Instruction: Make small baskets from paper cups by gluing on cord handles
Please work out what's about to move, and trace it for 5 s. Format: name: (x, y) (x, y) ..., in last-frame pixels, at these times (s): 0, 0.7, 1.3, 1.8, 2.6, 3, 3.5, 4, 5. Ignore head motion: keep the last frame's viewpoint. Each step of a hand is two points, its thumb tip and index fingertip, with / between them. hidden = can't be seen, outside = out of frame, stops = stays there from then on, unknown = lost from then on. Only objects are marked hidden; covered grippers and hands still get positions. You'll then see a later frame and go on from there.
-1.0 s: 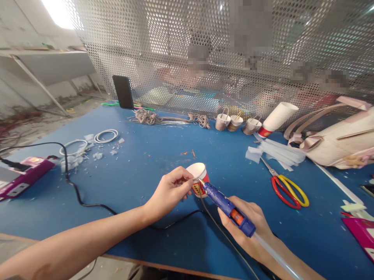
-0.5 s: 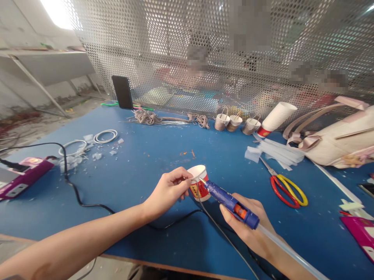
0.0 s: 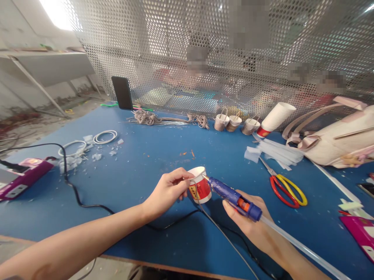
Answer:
red and white paper cup: (199, 184) (199, 184) (199, 183) (200, 181) (198, 180) (193, 173) (193, 172) (193, 187) (194, 187)
blue hot glue gun: (235, 200) (234, 204) (235, 202) (227, 209) (239, 162) (233, 161) stops
long grey cord: (226, 236) (225, 235) (225, 235) (226, 237) (226, 236) (221, 229) (218, 242) (226, 234) (227, 235)
left hand: (193, 182)/(196, 184) (191, 183)/(196, 184) (190, 183)/(195, 184) (195, 182)/(199, 184) (191, 178)/(193, 181) (188, 177)/(191, 177) (188, 180)/(193, 179) (190, 181)/(193, 185) (188, 180)/(191, 186)
right hand: (226, 202)/(234, 215) (224, 206)/(237, 220) (225, 204)/(236, 219) (220, 210)/(228, 222) (230, 166)/(232, 174) (235, 173)/(240, 175) (194, 192)/(193, 187) (203, 179)/(202, 183) (203, 182)/(200, 183)

